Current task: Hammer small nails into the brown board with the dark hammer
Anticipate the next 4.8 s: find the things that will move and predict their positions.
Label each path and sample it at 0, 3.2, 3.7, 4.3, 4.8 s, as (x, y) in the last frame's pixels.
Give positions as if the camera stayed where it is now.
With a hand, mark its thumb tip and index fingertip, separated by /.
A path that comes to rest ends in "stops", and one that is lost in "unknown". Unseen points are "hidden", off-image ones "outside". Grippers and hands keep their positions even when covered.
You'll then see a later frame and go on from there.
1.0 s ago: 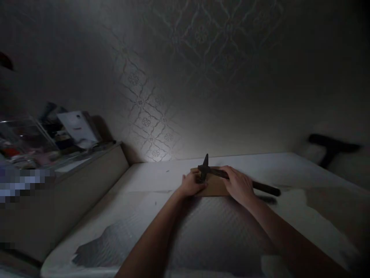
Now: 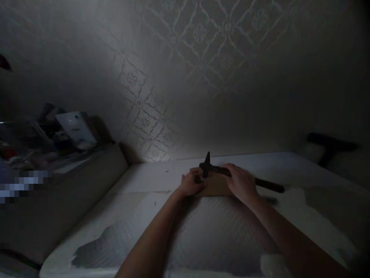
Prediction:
dark long-handled hammer: (240, 177) (236, 179) (237, 178) (241, 178) (253, 186)
left hand: (206, 185)/(203, 183) (207, 186)/(204, 180) (207, 186)/(204, 180) (206, 185)/(202, 180) (206, 193)/(197, 174)
right hand: (228, 176)/(221, 170) (224, 178)/(217, 171) (225, 177)/(219, 171) (228, 177)/(222, 170) (234, 176)/(234, 175)

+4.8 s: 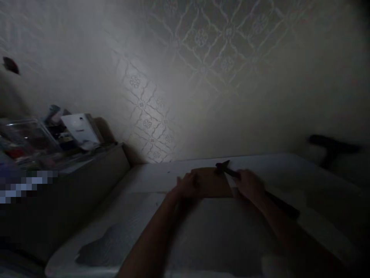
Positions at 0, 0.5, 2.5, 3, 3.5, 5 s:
left hand: (208, 194)/(198, 175) (189, 173)/(183, 167) unknown
right hand: (235, 177)/(235, 176) (238, 178)/(240, 179) (206, 177)/(203, 174) (204, 175)/(203, 175) (208, 172)/(208, 174) (211, 179)/(209, 181)

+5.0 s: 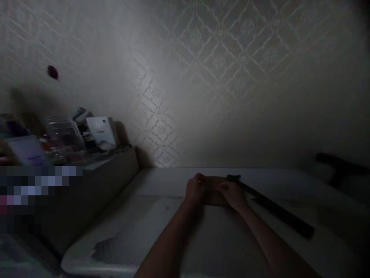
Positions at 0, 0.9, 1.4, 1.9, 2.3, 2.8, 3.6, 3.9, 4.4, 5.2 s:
dark long-handled hammer: (268, 202) (268, 202) (268, 202) (266, 201) (268, 199) (260, 196) stops
left hand: (202, 184)/(206, 180) (202, 185)/(206, 182) (204, 186)/(208, 183) (213, 194)/(213, 184) (216, 200)/(211, 183) (217, 200)/(209, 183) stops
right hand: (219, 187)/(217, 190) (219, 188)/(217, 191) (221, 185)/(218, 189) (247, 188)/(250, 186) (247, 188)/(248, 187) (240, 190)/(238, 184) stops

